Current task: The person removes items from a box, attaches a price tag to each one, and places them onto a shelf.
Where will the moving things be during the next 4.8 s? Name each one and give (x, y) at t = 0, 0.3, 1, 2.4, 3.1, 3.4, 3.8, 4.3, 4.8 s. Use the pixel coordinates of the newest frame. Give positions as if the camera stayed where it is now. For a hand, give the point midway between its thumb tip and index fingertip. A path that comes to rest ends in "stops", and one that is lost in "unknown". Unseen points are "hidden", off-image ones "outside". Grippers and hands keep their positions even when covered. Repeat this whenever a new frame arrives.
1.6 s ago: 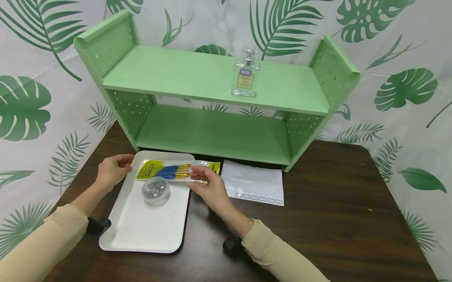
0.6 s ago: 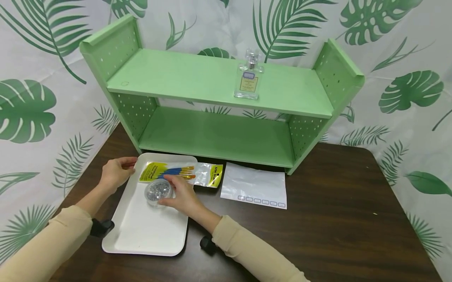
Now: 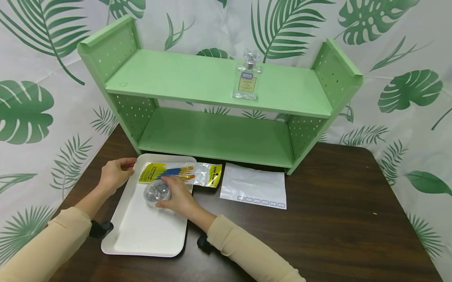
round clear container of metal pins: (157, 193) (157, 194) (157, 194) (238, 205) (243, 213) (245, 213) stops
right hand: (161, 191) (161, 191) (161, 192) (243, 203) (248, 210) (249, 211) stops

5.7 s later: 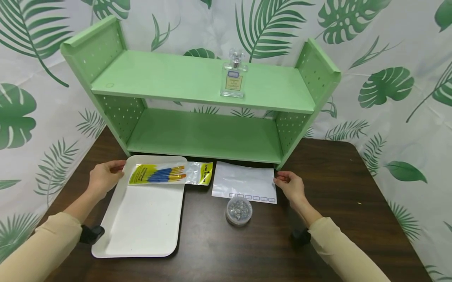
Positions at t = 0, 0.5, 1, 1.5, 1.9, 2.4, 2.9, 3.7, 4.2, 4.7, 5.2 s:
white sheet of price stickers: (244, 183) (244, 183) (245, 184) (246, 184) (246, 184) (245, 184) (245, 185) (246, 183) (245, 182) (243, 176) (245, 164)
small blue-bordered price sticker: (232, 195) (232, 195) hidden hidden hidden hidden hidden hidden (233, 197) (229, 192) (229, 177)
left hand: (126, 168) (125, 168) (125, 168) (125, 168) (126, 162) (193, 162) (214, 166) (219, 171) (219, 169) (215, 162) (215, 173)

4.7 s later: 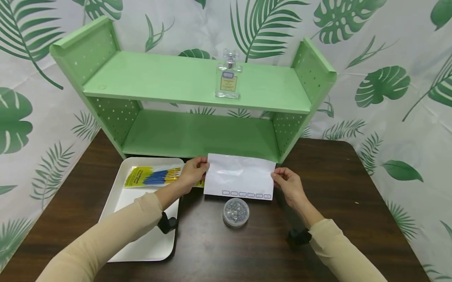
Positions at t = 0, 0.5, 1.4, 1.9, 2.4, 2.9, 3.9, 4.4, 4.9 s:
white sheet of price stickers: (239, 177) (242, 165) (238, 168) (237, 171) (240, 174) (240, 178) stops
small blue-bordered price sticker: (226, 193) (226, 178) (221, 179) (221, 183) (225, 186) (224, 188) (221, 192) (238, 196) (238, 203)
left hand: (212, 163) (211, 174) (225, 177) (224, 182) (228, 187) (229, 195) (220, 192) (233, 197) (236, 205)
right hand: (273, 173) (277, 169) (273, 171) (272, 172) (272, 176) (273, 177) (279, 177) (249, 195) (244, 206)

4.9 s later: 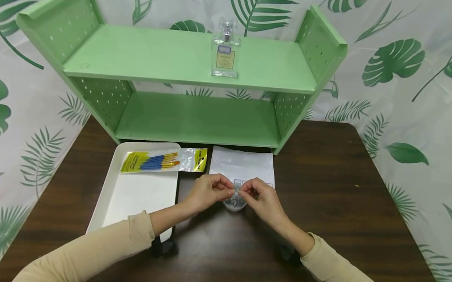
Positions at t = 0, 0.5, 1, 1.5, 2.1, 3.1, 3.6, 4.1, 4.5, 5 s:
small blue-bordered price sticker: (237, 190) (233, 207) (234, 210) (233, 210) (233, 210) hidden hidden hidden hidden hidden
left hand: (235, 192) (231, 205) (231, 211) (230, 211) (230, 211) (229, 208) (227, 204) (228, 199) (232, 193) (234, 194)
right hand: (243, 193) (240, 206) (240, 212) (240, 212) (241, 211) (242, 195) (241, 196) (241, 195) (241, 195) (249, 188)

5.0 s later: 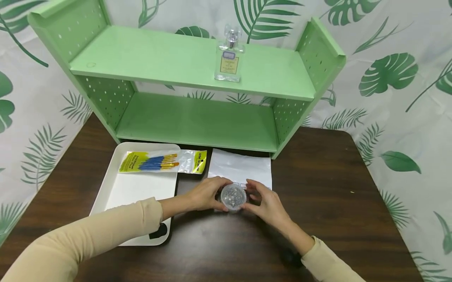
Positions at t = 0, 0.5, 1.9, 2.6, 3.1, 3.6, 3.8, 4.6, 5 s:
round clear container of metal pins: (233, 197) (232, 199) (232, 200) (229, 195) (212, 167) (186, 118) (177, 98) (154, 61) (153, 60)
small blue-bordered price sticker: hidden hidden hidden hidden (216, 176) (190, 124) (179, 104) (158, 63) (157, 64)
left hand: (232, 197) (232, 198) (232, 200) (229, 195) (212, 164) (183, 116) (172, 94) (149, 52) (148, 53)
right hand: (247, 191) (305, 132) (298, 129) stops

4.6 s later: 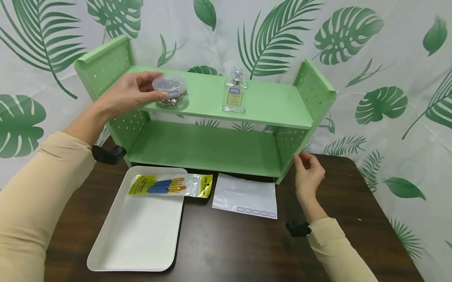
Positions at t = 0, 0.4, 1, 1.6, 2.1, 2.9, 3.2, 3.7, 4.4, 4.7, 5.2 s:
left hand: (167, 86) (166, 86) (167, 86) (167, 86) (162, 81) (135, 140) (128, 163) (127, 175) (129, 177) stops
right hand: (299, 153) (299, 153) (299, 153) (299, 153) (299, 153) (298, 152) (300, 153) (303, 155) (256, 162) (230, 174) (206, 191)

